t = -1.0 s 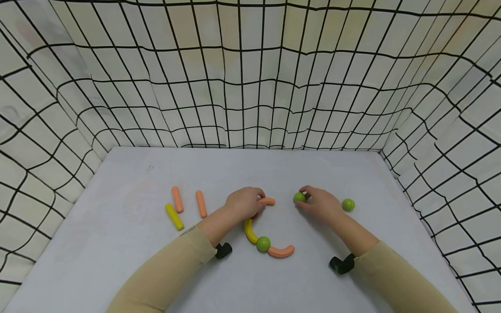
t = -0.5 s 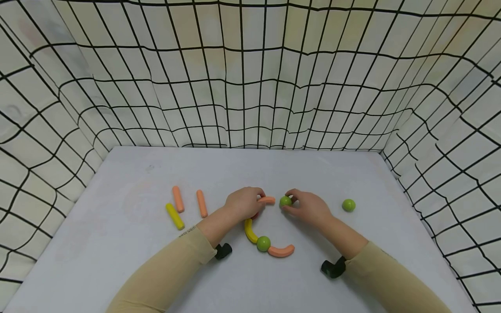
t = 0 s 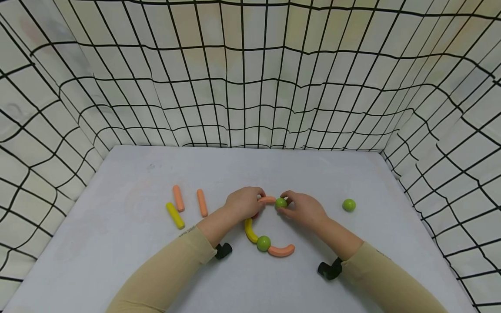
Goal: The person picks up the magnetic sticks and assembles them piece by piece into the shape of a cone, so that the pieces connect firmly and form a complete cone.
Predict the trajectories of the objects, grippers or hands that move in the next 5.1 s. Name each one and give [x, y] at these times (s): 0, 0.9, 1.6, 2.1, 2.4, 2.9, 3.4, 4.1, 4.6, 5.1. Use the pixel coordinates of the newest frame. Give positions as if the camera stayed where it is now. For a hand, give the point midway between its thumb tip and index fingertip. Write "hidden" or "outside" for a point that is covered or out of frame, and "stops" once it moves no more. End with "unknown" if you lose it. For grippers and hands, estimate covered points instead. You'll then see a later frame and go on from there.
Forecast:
green magnetic ball: [281, 204] [280, 204] [276, 200] [274, 199] [274, 199] [274, 199] [271, 205] stops
curved orange magnetic stick: [264, 201] [264, 200] [261, 197] [259, 196] [259, 196] [259, 199] [256, 203] stops
curved orange magnetic stick: [282, 252] [282, 252] [281, 246] [279, 244] [280, 243] [282, 239] [284, 230] stops
left hand: [256, 201] [256, 201] [253, 198] [252, 196] [251, 196] [249, 199] [249, 205] [246, 207] stops
right hand: [271, 205] [274, 207] [278, 225] [277, 237] [277, 240] [277, 233] [275, 222] stops

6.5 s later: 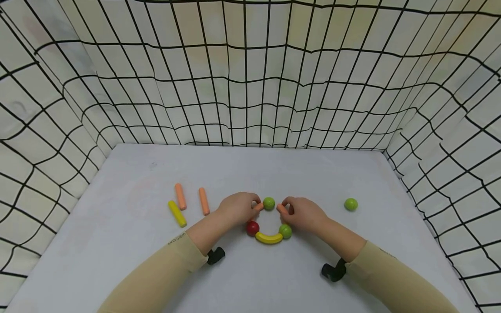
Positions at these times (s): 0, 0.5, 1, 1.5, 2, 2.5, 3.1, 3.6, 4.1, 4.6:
left hand: [249, 208] [249, 208] [249, 208] [248, 208] [245, 204] [223, 200] [190, 193] [194, 194] stops

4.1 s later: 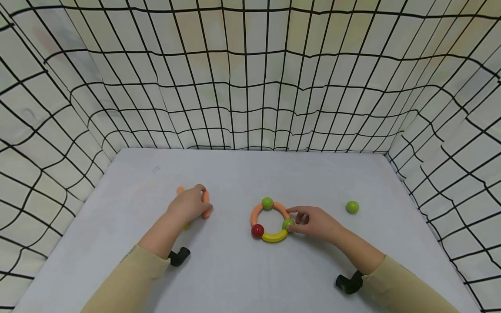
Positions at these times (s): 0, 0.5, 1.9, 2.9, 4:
straight orange magnetic stick: [206, 203] [207, 202] [218, 193] [252, 188] [266, 188]
left hand: [199, 198] [200, 197] [212, 188] [244, 183] [258, 188]

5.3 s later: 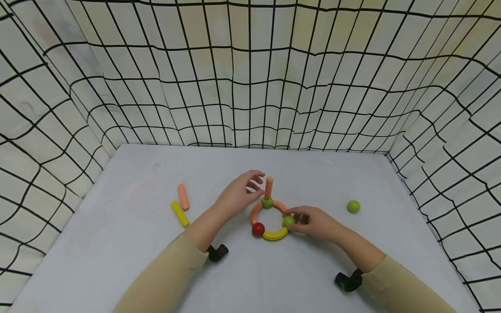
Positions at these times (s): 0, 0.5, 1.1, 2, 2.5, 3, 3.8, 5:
green magnetic ball: [267, 202] [267, 202] [267, 202] [270, 200] [277, 201] [280, 201] [280, 202] [284, 203]
curved orange magnetic stick: [255, 211] [255, 211] [255, 211] [258, 208] [262, 204] [264, 202] [264, 200] [270, 199]
curved orange magnetic stick: [283, 208] [283, 208] [283, 208] [285, 209] [288, 213] [288, 215] [288, 217] [287, 220]
straight orange magnetic stick: [268, 188] [268, 188] [268, 188] [273, 186] [281, 187] [284, 187] [286, 188] [291, 191]
curved yellow magnetic stick: [276, 236] [276, 236] [276, 236] [273, 235] [267, 233] [264, 230] [262, 229] [258, 224]
green magnetic ball: [288, 223] [288, 223] [288, 223] [288, 225] [285, 229] [282, 230] [280, 230] [274, 230]
red magnetic ball: [258, 230] [258, 230] [258, 229] [257, 225] [254, 218] [254, 214] [254, 211] [256, 205]
left hand: [255, 184] [245, 207] [246, 215] [248, 217] [245, 213] [244, 210] [245, 209] [240, 195]
right hand: [276, 221] [274, 214] [273, 212] [275, 213] [277, 217] [276, 219] [275, 214] [275, 218]

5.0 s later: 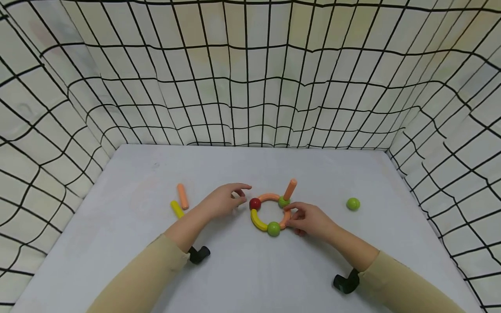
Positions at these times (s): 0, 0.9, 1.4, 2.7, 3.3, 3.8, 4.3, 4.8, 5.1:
straight orange magnetic stick: [182, 197] [182, 197] [182, 197] [192, 189] [193, 187] [204, 187] [217, 188] [238, 185] [249, 185]
left hand: [240, 194] [186, 183] [176, 185] [185, 187] [187, 184] [200, 182] [213, 180] [232, 179] [242, 179]

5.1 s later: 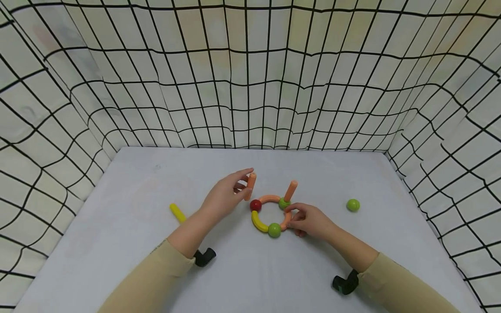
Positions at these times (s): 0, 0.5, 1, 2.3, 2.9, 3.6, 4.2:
straight orange magnetic stick: [290, 191] [290, 191] [290, 191] [290, 191] [283, 191] [278, 192] [278, 192]
straight orange magnetic stick: [250, 186] [258, 191] [260, 192] [260, 192] [262, 192] [266, 192] [266, 192]
left hand: [243, 181] [252, 187] [253, 189] [254, 188] [256, 189] stops
right hand: [275, 218] [275, 218] [275, 218] [285, 185] [271, 187] [265, 189] [266, 190]

